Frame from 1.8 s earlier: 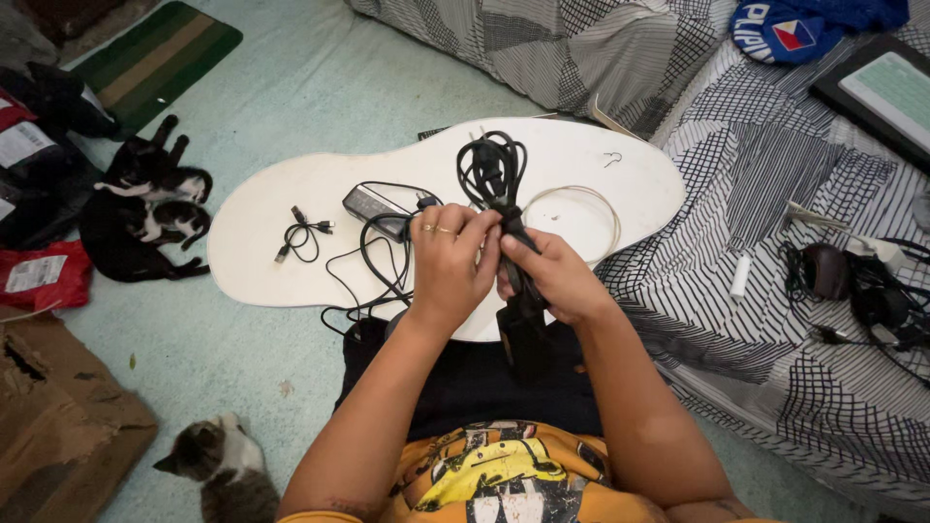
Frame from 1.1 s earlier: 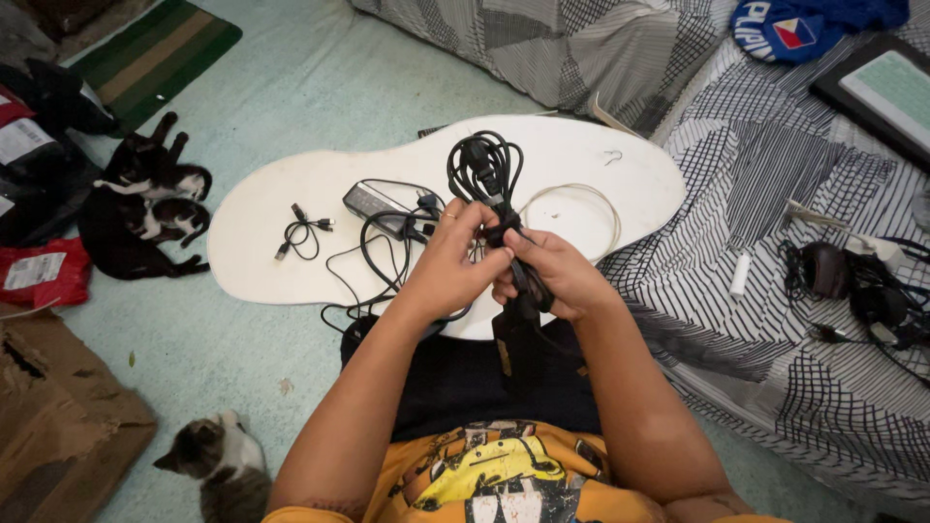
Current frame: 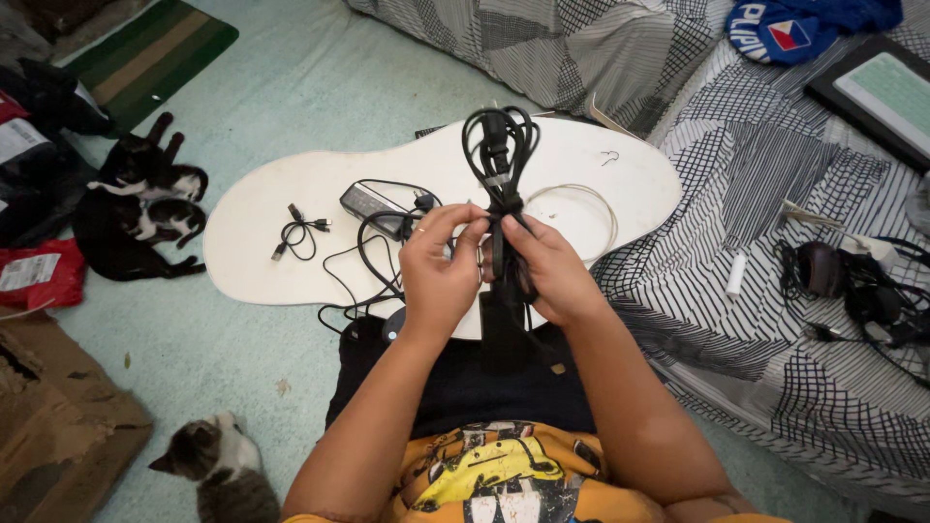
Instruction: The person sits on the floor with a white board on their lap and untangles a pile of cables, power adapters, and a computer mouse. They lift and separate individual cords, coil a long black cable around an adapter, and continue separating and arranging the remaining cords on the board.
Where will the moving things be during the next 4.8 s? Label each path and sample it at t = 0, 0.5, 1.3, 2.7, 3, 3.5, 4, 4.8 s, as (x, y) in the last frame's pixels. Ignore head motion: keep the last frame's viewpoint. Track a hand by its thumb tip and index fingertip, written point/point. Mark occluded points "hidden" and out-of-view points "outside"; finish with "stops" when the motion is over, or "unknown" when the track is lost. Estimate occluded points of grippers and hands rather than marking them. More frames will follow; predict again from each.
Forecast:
bundled black power adapter with coiled cord: (506, 232) (509, 236) (517, 228) (614, 221) (666, 264) (839, 308) (839, 283) (832, 285)
left hand: (480, 224)/(480, 214) (471, 173)/(447, 165) (491, 232)/(486, 202) (596, 297)/(568, 219) (649, 336)/(637, 248) (801, 345)/(817, 274) (709, 324)/(715, 273) (482, 253)/(462, 204)
right hand: (510, 221)/(487, 225) (510, 231)/(498, 237) (516, 220)/(495, 205) (629, 209)/(611, 191) (642, 286)/(690, 260) (841, 301)/outside (853, 260)/(929, 237) (581, 247)/(610, 199)

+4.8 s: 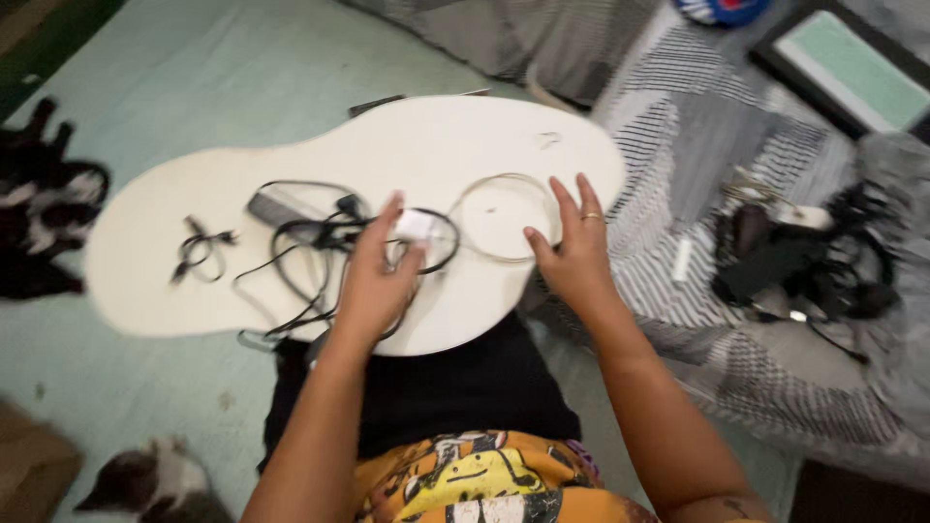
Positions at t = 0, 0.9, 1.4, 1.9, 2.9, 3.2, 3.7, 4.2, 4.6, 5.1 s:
black wired computer mouse: hidden (393, 294) (395, 285) (395, 285) (392, 288) (395, 284) (384, 280) (374, 296) (368, 304) (391, 293)
left hand: (422, 248)/(396, 197) (339, 330)/(331, 313) (361, 255)/(344, 238) (329, 123)/(326, 113) (317, 212)/(321, 189) (424, 316)/(430, 304) (388, 321)/(401, 310) (337, 274)/(332, 247) (399, 266)/(386, 227) (415, 250)/(387, 205)
right hand: (527, 233)/(554, 181) (399, 309)/(372, 270) (436, 246)/(444, 228) (475, 195)/(479, 186) (515, 171)/(518, 157) (474, 236)/(472, 226) (393, 268)/(398, 264) (402, 146)/(411, 145) (426, 118)/(433, 116) (452, 112)/(456, 108)

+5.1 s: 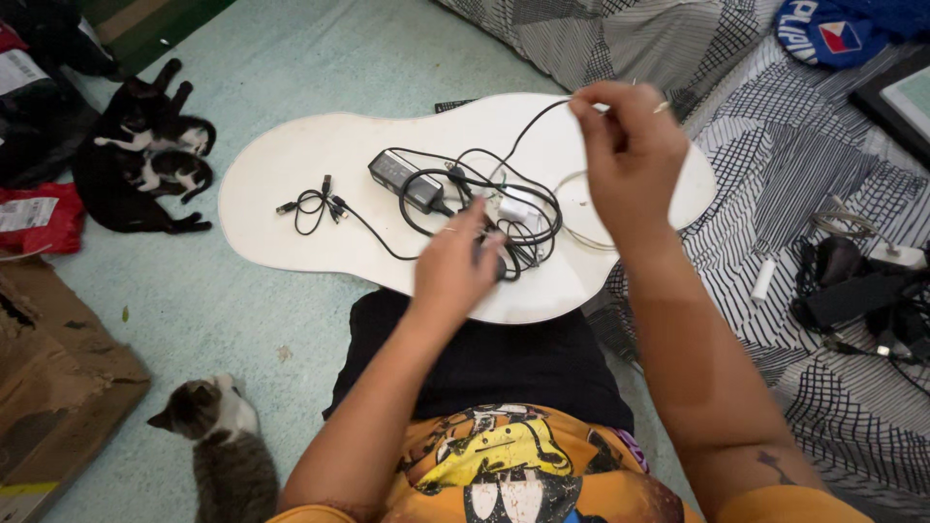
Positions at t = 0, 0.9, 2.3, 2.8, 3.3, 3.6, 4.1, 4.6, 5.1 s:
black wired computer mouse: (490, 263) (470, 269) (451, 277) (451, 269) (475, 274) (480, 275) (496, 270) (473, 221) (432, 196)
left hand: (503, 234)/(485, 188) (451, 193)/(463, 183) (424, 245)/(436, 214) (454, 267)/(436, 266) (455, 273)/(442, 277) (470, 281)/(459, 279) (501, 267)/(504, 243) (512, 177)/(521, 177) (438, 129)/(450, 145)
right hand: (579, 104)/(586, 100) (889, 17)/(837, 45) (577, 221)/(582, 203) (463, 306)/(463, 297) (485, 307)/(493, 291) (504, 305)/(511, 291) (518, 282)/(523, 278) (535, 158)/(542, 149) (590, 86)/(599, 81)

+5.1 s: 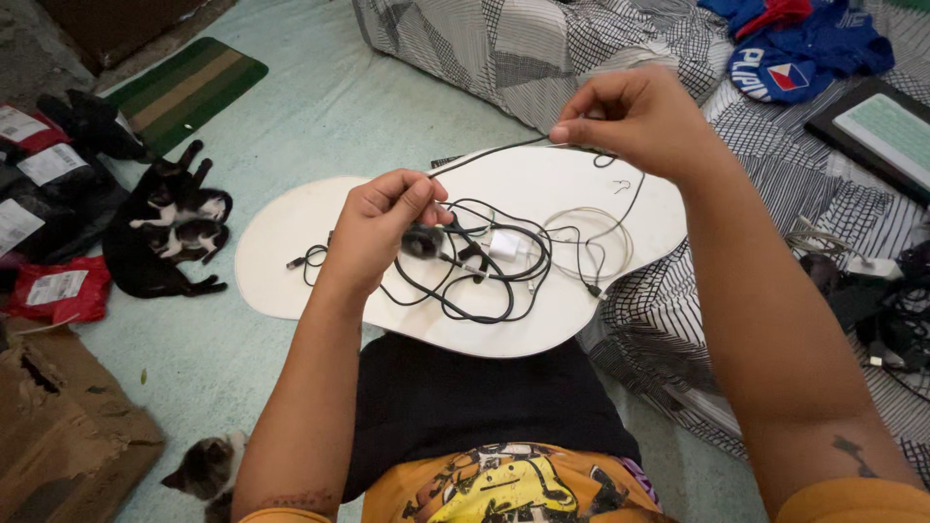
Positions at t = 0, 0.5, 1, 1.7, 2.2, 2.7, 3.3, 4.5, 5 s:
black wired computer mouse: (423, 241) (430, 259) (468, 279) (447, 264) (468, 265) (483, 269) (486, 271) (483, 286) (477, 282)
left hand: (426, 183)/(439, 196) (440, 187)/(455, 196) (488, 186)/(514, 195) (455, 172)/(481, 164) (462, 188)/(468, 168) (490, 223)/(504, 233) (475, 273)/(483, 272) (482, 273)/(487, 278) (484, 276)/(502, 280)
right hand: (557, 137)/(566, 132) (589, 69)/(584, 73) (556, 82)/(548, 94) (533, 147)/(531, 163) (546, 109)/(518, 119) (549, 99)/(531, 101) (578, 175)/(569, 161) (492, 267)/(485, 255) (534, 232)/(524, 224)

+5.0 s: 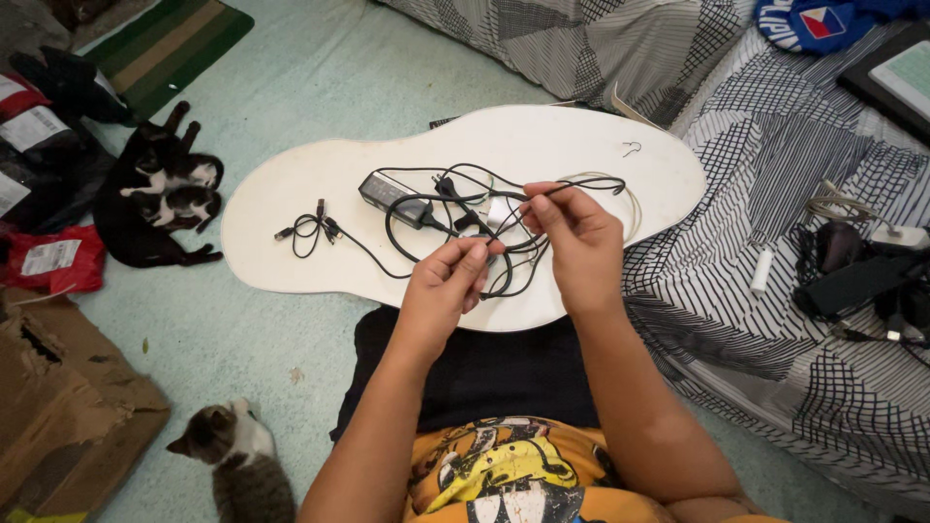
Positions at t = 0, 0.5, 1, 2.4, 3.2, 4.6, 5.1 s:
left hand: (483, 247)/(502, 250) (489, 260)/(507, 260) (495, 257)/(512, 257) (474, 239)/(483, 228) (471, 198)/(470, 196) (470, 203)/(463, 200) (489, 213)/(481, 205)
right hand: (537, 199)/(527, 190) (590, 169)/(580, 161) (608, 154)/(595, 146) (528, 232)/(508, 229) (503, 256)/(489, 220) (547, 190)/(548, 175) (501, 208)/(498, 198)

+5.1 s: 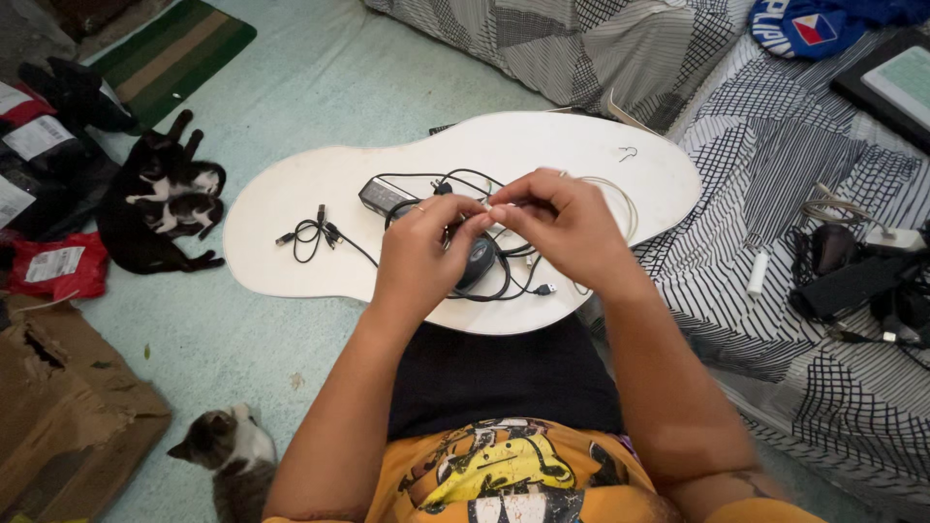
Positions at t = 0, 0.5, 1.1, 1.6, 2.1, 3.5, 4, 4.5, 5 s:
left hand: (487, 217)/(479, 210) (453, 211)/(450, 209) (478, 216)/(480, 202) (473, 204)/(466, 197) (505, 224)/(506, 204) (418, 163)/(404, 179) (418, 180)/(414, 208) (453, 210)/(468, 205) (464, 214)/(482, 222)
right hand: (499, 213)/(497, 203) (545, 185)/(552, 172) (509, 215)/(491, 219) (495, 206)/(493, 193) (522, 172)/(534, 173) (538, 207)/(550, 207) (632, 146)/(637, 154) (581, 151)/(584, 132) (517, 179)/(530, 179)

